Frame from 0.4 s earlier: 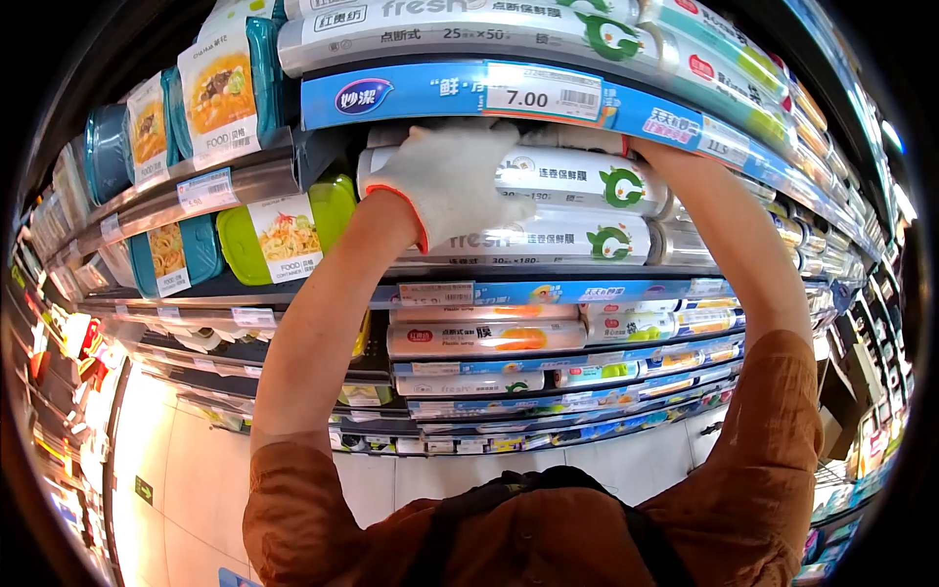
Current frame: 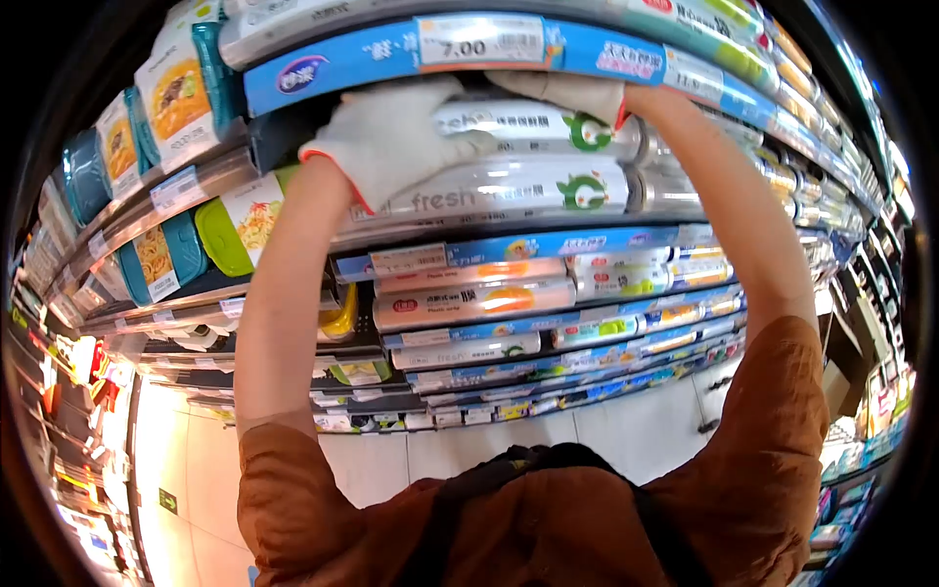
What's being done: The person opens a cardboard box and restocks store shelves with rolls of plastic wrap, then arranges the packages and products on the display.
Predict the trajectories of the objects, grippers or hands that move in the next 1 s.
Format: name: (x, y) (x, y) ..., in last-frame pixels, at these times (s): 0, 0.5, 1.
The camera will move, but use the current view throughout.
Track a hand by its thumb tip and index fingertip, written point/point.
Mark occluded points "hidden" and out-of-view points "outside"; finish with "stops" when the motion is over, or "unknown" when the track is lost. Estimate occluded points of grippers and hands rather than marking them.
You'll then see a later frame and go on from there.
left hand: (481, 144)/(454, 93) (474, 236)/(460, 220) (481, 273)/(467, 239)
right hand: (485, 83)/(485, 75) (623, 234)/(641, 164) (588, 313)/(596, 277)

